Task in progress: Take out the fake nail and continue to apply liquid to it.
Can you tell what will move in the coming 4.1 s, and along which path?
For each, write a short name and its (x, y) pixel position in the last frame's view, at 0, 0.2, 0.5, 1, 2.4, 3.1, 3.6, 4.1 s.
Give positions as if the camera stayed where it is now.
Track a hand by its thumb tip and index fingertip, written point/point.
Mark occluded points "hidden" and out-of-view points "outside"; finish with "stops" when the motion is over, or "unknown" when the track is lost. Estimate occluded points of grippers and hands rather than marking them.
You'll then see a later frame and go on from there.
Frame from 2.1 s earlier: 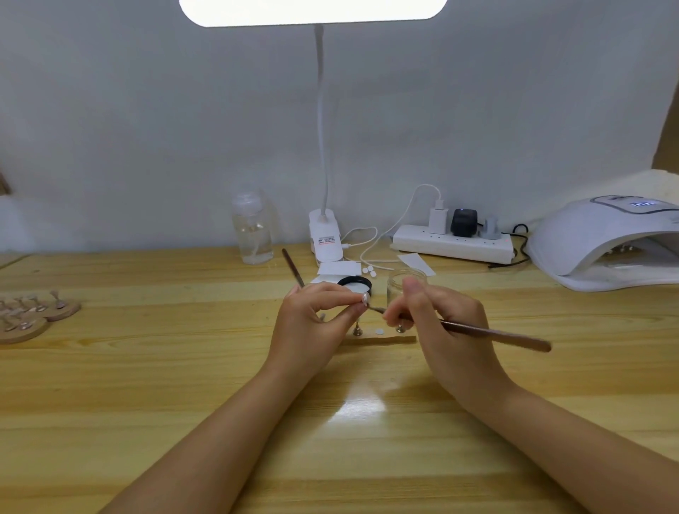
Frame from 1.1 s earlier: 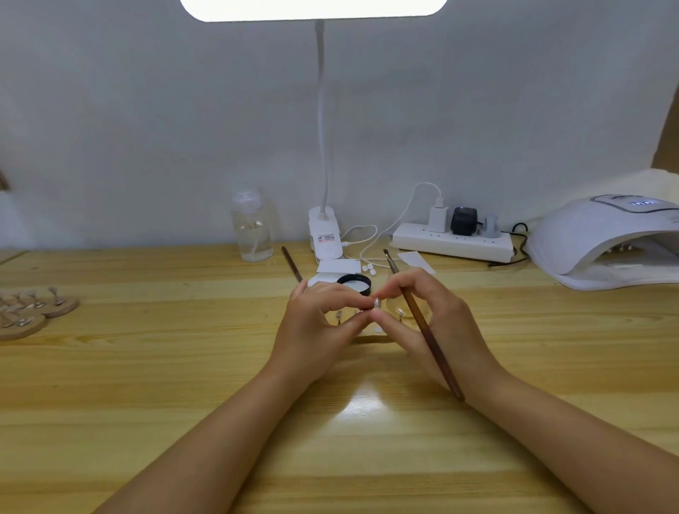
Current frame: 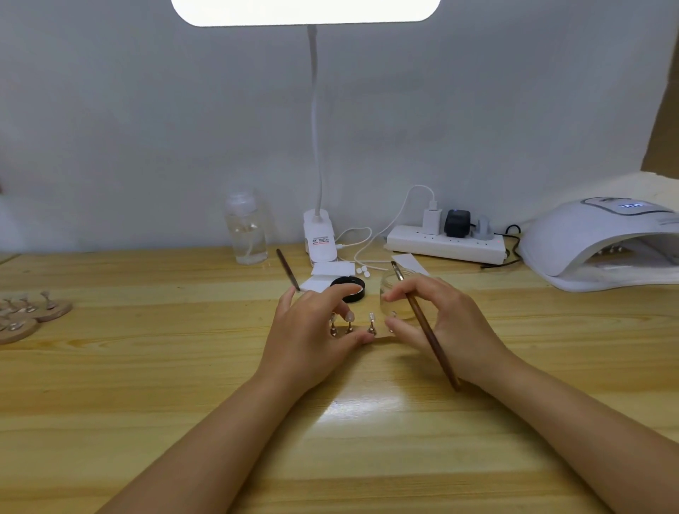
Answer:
brown-handled nail brush: (426, 326) (428, 325) (432, 329) (429, 329) (420, 247) (480, 229) (493, 234) (472, 322)
fake nail on metal peg: (392, 323) (392, 323) (394, 324) (390, 307) (362, 295) (361, 293) (361, 293) (366, 296)
left hand: (377, 329)/(362, 279) (375, 329)/(363, 283) (377, 327)/(363, 281) (383, 331)/(376, 291) (364, 302)/(369, 300) (363, 302)/(369, 301) (361, 303)/(368, 301) (365, 303)/(375, 294)
right hand: (379, 320)/(381, 300) (387, 320)/(385, 309) (391, 319)/(387, 310) (383, 310)/(383, 296) (383, 241)/(409, 262) (447, 212)/(460, 238) (462, 206)/(469, 240) (416, 272)/(397, 304)

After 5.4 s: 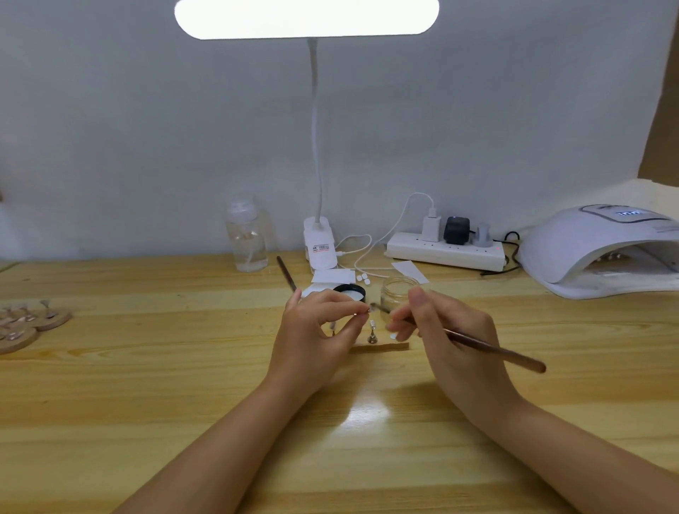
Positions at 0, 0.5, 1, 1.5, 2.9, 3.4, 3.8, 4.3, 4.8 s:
brown-handled nail brush: (460, 337) (462, 339) (469, 340) (469, 338) (461, 348) (474, 347) (461, 348) (469, 348) (469, 346)
right hand: (410, 286)/(390, 319) (412, 289)/(392, 321) (418, 287)/(394, 321) (420, 287)/(394, 322) (409, 296)/(388, 328) (423, 301)/(396, 336) (408, 300)/(390, 330) (422, 298)/(396, 331) (422, 302)/(397, 346)

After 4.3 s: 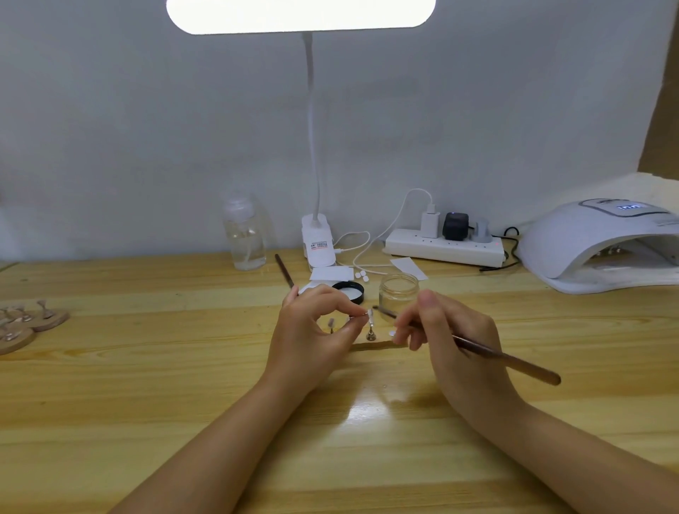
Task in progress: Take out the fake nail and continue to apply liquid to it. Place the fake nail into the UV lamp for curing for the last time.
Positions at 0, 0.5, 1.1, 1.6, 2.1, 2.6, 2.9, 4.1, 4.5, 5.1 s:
brown-handled nail brush: (468, 344) (467, 342) (471, 344) (432, 337) (441, 338) (431, 345) (448, 329) (446, 322) stops
fake nail on metal peg: (369, 314) (369, 315) (369, 315) (373, 310) (391, 314) (393, 331) (394, 330) hidden hidden hidden
wooden nail holder strip: (362, 340) (362, 340) (362, 340) (362, 340) (362, 340) (358, 341) (358, 340) (628, 268) (620, 269) (609, 271)
left hand: (369, 318)/(369, 316) (369, 320)/(369, 318) (367, 319)/(365, 318) (376, 316)/(383, 302) (383, 325)/(374, 284) (351, 344)/(341, 294) (351, 344)/(346, 303) (622, 273)/(608, 245) unknown
right hand: (420, 294)/(393, 328) (419, 299)/(395, 343) (421, 296)/(394, 336) (373, 322)/(385, 293) (386, 316)/(393, 299) (392, 326)/(395, 311) (441, 303)/(422, 280) outside/(678, 278) unknown

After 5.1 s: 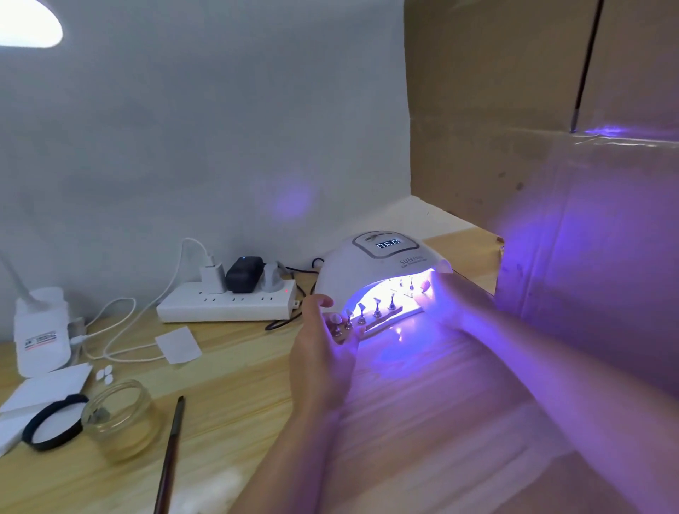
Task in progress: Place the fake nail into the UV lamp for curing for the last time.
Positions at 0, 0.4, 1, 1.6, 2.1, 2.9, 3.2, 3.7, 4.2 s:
wooden nail holder strip: (368, 319) (370, 321) (367, 320) (370, 319) (387, 319) (391, 292) (390, 291) (387, 288) hidden
wooden nail holder strip: (414, 296) (463, 323) (472, 295) (477, 282) (466, 287) stops
left hand: (361, 324)/(335, 304) (362, 326)/(335, 307) (364, 324)/(336, 306) (367, 325)/(341, 306) (382, 333)/(357, 308) (337, 312)/(331, 274) (338, 322)/(328, 276) (333, 327)/(325, 275) (326, 331)/(317, 280)
right hand: (422, 291)/(428, 291) (478, 337)/(488, 330) (482, 305)/(498, 303) (457, 292)/(472, 313) (418, 310)/(420, 316) (424, 279)/(419, 286) (419, 277)/(417, 275) (388, 233)/(366, 220) (375, 236)/(377, 251)

